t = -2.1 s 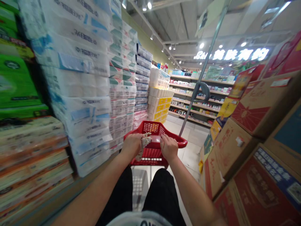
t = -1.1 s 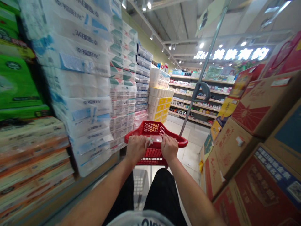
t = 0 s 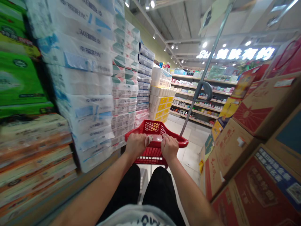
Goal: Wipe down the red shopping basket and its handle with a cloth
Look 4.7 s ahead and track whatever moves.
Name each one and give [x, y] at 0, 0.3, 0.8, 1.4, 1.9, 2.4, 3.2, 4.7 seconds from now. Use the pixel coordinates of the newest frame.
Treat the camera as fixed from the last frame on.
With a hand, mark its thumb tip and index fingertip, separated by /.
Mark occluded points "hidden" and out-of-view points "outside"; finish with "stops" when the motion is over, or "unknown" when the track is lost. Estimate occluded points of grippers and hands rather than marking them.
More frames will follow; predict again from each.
patterned cleaning cloth: [147, 141] [146, 140] [140, 144] [140, 140] [140, 140] [137, 144] [138, 142] [147, 134]
left hand: [148, 137]/[145, 139] [148, 136]/[144, 140] [145, 136]/[141, 140] [143, 135]/[139, 138] [143, 136]/[139, 139] [143, 137]/[139, 140] [142, 136]/[138, 139] [141, 134]/[138, 139]
right hand: [164, 139]/[162, 135] [163, 139]/[161, 135] [161, 140]/[159, 135] [158, 140]/[157, 135] [158, 140]/[157, 135] [158, 140]/[158, 135] [158, 141]/[158, 137] [148, 133]/[149, 133]

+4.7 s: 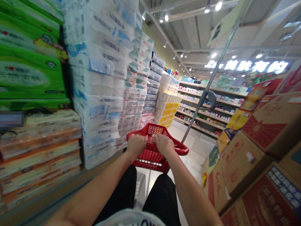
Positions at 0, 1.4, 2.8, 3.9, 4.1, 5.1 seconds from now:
patterned cleaning cloth: [153, 137] [158, 139] [160, 140] [162, 138] [162, 142] [169, 140]
left hand: [148, 138]/[144, 142] [154, 140]/[152, 144] stops
right hand: [155, 137]/[155, 137] [158, 140]/[156, 136] [161, 143]/[160, 137] [163, 141]/[162, 137] [164, 145]/[163, 138] [171, 142]/[170, 142]

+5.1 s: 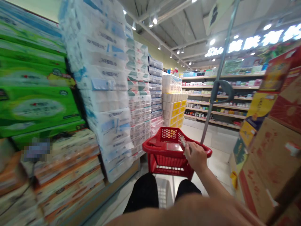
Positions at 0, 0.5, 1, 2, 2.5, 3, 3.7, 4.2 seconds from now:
patterned cleaning cloth: [184, 143] [181, 143] [182, 148] [179, 147] [183, 152] [184, 156] stops
right hand: [187, 145]/[185, 144] [182, 147]/[181, 144] [182, 150]/[181, 146] [181, 146]/[180, 145] [183, 145]/[184, 148] [185, 145]/[185, 150] [186, 145]/[187, 152] [188, 146]/[187, 150]

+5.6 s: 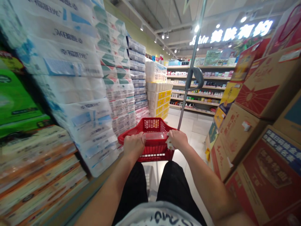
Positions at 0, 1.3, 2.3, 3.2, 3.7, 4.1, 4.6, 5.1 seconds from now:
patterned cleaning cloth: [170, 143] [176, 140] [173, 143] [169, 145] [167, 144] stops
right hand: [170, 133]/[171, 138] [177, 130]/[177, 138] [176, 132]/[175, 137] [172, 133]/[172, 137] [167, 136]/[168, 139] stops

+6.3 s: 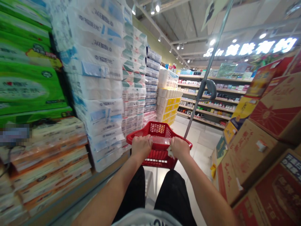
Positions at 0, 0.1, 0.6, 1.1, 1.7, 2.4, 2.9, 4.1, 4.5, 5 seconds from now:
patterned cleaning cloth: [170, 150] [172, 148] [172, 149] [171, 149] [169, 151] [170, 151] [169, 151] [162, 140] [151, 142] [140, 137]
left hand: [151, 139]/[150, 139] [151, 139]/[150, 139] [151, 139]/[150, 139] [151, 139]/[150, 138] [151, 139]/[150, 138] [151, 140]/[150, 138] [151, 140]/[150, 138] [162, 140]/[162, 129] [150, 133]/[153, 131] [159, 137]/[157, 131]
right hand: [173, 141]/[173, 144] [173, 143]/[173, 145] [173, 143]/[174, 145] [172, 143]/[173, 145] [173, 139]/[174, 143] [172, 139]/[173, 145] [172, 138]/[172, 143] [171, 122]/[160, 125] [153, 140]/[150, 132] [162, 140]/[156, 137]

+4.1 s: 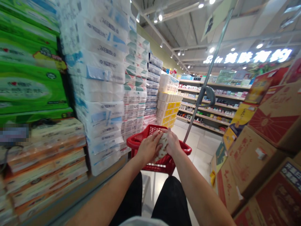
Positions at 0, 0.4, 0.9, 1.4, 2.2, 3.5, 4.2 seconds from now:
patterned cleaning cloth: [162, 144] [150, 146] [140, 141] [147, 141] [151, 142] [146, 144] [145, 146]
left hand: [162, 144]/[163, 133] [150, 137]/[153, 135] [159, 141]/[157, 135] [152, 136]/[149, 139] [152, 140]/[151, 135] [147, 141]/[144, 145] [148, 143]/[145, 147]
right hand: [171, 126]/[161, 129] [153, 144]/[151, 136] [162, 144]/[156, 141] [172, 145]/[173, 149] stops

